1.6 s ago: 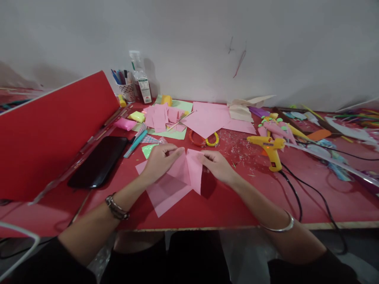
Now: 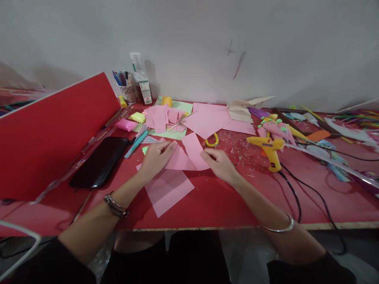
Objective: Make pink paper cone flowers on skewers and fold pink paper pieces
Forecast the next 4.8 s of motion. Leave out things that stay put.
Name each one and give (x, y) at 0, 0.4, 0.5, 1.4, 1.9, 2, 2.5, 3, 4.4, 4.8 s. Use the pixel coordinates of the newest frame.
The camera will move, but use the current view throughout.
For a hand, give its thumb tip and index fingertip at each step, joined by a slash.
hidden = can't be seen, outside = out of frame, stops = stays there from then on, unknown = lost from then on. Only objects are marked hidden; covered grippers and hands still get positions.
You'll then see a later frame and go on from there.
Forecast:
pink paper folded into a triangle: (179, 161) (176, 155) (174, 155) (177, 157) (181, 157) (181, 158) (177, 151) (176, 146) (173, 123) (158, 90)
pink paper strip: (195, 151) (203, 147) (206, 144) (175, 108) (172, 114) (172, 114) (172, 114) (172, 114) hidden hidden
scissors with red and yellow handles: (207, 139) (207, 139) (207, 139) (207, 139) (207, 139) (207, 139) (200, 125) (206, 125) (206, 9) outside
left hand: (175, 144)/(164, 154) (170, 140)/(159, 151) (167, 140)/(157, 150) (171, 142)/(169, 151) (175, 148)/(177, 148) (174, 148)/(177, 148) (170, 146)/(170, 144) (173, 147)/(171, 144) (166, 120)/(166, 120) (131, 65)/(152, 80)
right hand: (200, 152)/(211, 161) (206, 147)/(216, 157) (210, 144)/(220, 155) (179, 110)/(177, 107) (185, 132)/(189, 122) (190, 130)/(192, 122) (205, 142)/(207, 144) (206, 139)/(207, 137) (188, 126)/(197, 128) (175, 102)/(187, 102)

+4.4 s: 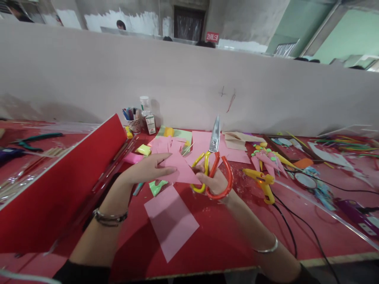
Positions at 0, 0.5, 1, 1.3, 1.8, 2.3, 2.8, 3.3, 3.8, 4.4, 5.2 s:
pink paper folded into a triangle: (180, 170) (168, 144) (163, 140) (153, 134) (146, 133) (141, 134) (143, 134) (145, 134) (146, 135) (140, 133) (142, 134)
scissors with red and yellow handles: (213, 155) (204, 133) (187, 140) (183, 144) (177, 150) (177, 153) stops
left hand: (175, 170)/(174, 164) (150, 132)/(163, 133) (169, 140)/(166, 151) (158, 133)/(160, 144) (153, 132)/(156, 139) (151, 131)/(154, 137) (154, 131)/(157, 140) (158, 132)/(158, 139) (159, 133)/(159, 139) (153, 131)/(153, 136) (156, 133)/(157, 138)
right hand: (194, 176)/(200, 174) (182, 152)/(192, 151) (176, 154)/(183, 153) (175, 153)/(179, 156) (172, 156)/(181, 163) (171, 161)/(181, 163) (170, 159)/(181, 163) (175, 156)/(178, 165) (172, 155)/(177, 166) (172, 161)/(181, 162) (175, 158)/(183, 163)

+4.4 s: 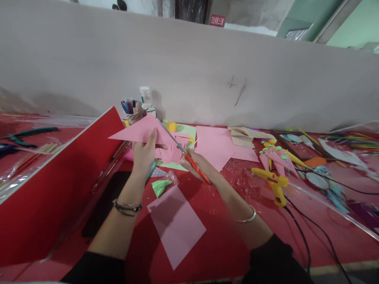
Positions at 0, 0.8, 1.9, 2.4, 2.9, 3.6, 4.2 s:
pink paper folded into a triangle: (141, 130) (143, 131) (148, 131) (170, 142) (194, 157) (188, 184) (200, 206)
scissors with red and yellow handles: (185, 153) (187, 154) (203, 144) (211, 151) (215, 155) stops
left hand: (156, 128)/(155, 133) (159, 129)/(160, 136) (162, 132)/(161, 134) (179, 143)/(184, 147) (208, 165)/(213, 163) (200, 192)/(196, 168) (205, 206)/(195, 173)
right hand: (177, 161)/(186, 162) (180, 158)/(189, 164) (198, 144)/(203, 153) (213, 154)/(215, 158) (195, 175)/(194, 159) (199, 208)/(200, 179) (202, 223)/(204, 192)

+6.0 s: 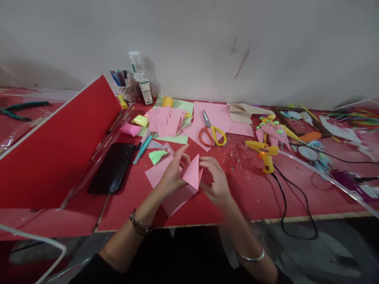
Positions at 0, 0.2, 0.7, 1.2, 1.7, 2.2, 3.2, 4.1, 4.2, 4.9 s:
pink paper folded into a triangle: (192, 173) (195, 175) (194, 187) (192, 186) (191, 182) stops
left hand: (196, 176)/(191, 146) (198, 185)/(194, 147) (184, 187)/(192, 187) (185, 198)/(190, 192) (180, 188)/(176, 191) (179, 184)/(175, 193) (181, 189)/(189, 179) (171, 196)/(187, 178) stops
right hand: (195, 176)/(195, 169) (197, 175)/(196, 179) (201, 185)/(197, 189) (205, 193)/(199, 194) (201, 184)/(206, 192) (201, 180)/(206, 191) (200, 178)/(203, 185) (186, 200)/(180, 193) (181, 208)/(177, 197) (212, 197)/(206, 189)

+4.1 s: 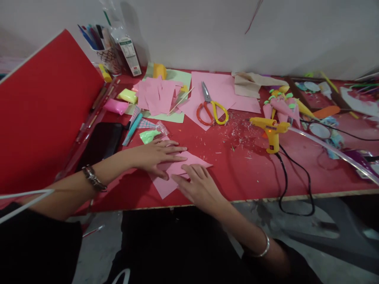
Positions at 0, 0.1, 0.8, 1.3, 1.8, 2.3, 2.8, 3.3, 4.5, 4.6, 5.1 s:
pink paper folded into a triangle: (187, 163) (188, 163) (189, 164) (190, 164) (191, 165) (190, 155) (187, 152) (189, 165) (185, 162) (173, 157) (195, 129)
left hand: (167, 178)/(184, 160) (167, 178)/(185, 160) (166, 178)/(185, 160) (167, 177)/(186, 162) (179, 172)/(189, 157) (184, 154)/(186, 124) (188, 148)/(179, 150) (168, 151)/(163, 158) (168, 161)/(166, 179) (160, 156)/(159, 176) (190, 147)/(189, 135)
right hand: (181, 182)/(175, 175) (176, 190)/(172, 179) (209, 178)/(204, 171) (214, 171)/(211, 163) (199, 165)/(192, 157) (198, 171)/(191, 151) (193, 149)/(193, 155) (202, 160)/(218, 168) (220, 148)/(219, 153) (230, 142)/(228, 149) (194, 137)/(189, 124)

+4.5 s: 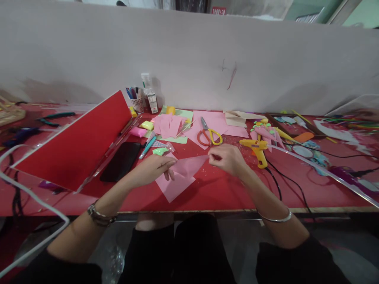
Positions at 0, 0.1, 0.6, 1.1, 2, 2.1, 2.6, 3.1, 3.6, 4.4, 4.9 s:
pink paper folded into a triangle: (188, 166) (179, 159) (195, 142) (194, 147) (189, 146) (188, 145) (187, 141) (191, 144) (191, 144) (194, 147) (191, 151)
left hand: (176, 162)/(173, 177) (171, 157)/(168, 174) (192, 154)/(191, 148) (189, 149)/(188, 144) (189, 147)/(189, 148) (187, 146)/(188, 149) (187, 146)/(186, 149) (189, 150)/(190, 153) (189, 151)/(189, 156) (189, 154)/(188, 158) (192, 158)/(194, 159)
right hand: (214, 156)/(214, 161) (221, 153)/(221, 158) (194, 147)/(191, 140) (193, 149)/(197, 139) (197, 147)/(200, 154) (197, 148)/(199, 154) (198, 147)/(199, 141) (193, 151)/(192, 150) (192, 152)/(191, 149) (191, 155)/(189, 154) (189, 157)/(186, 156)

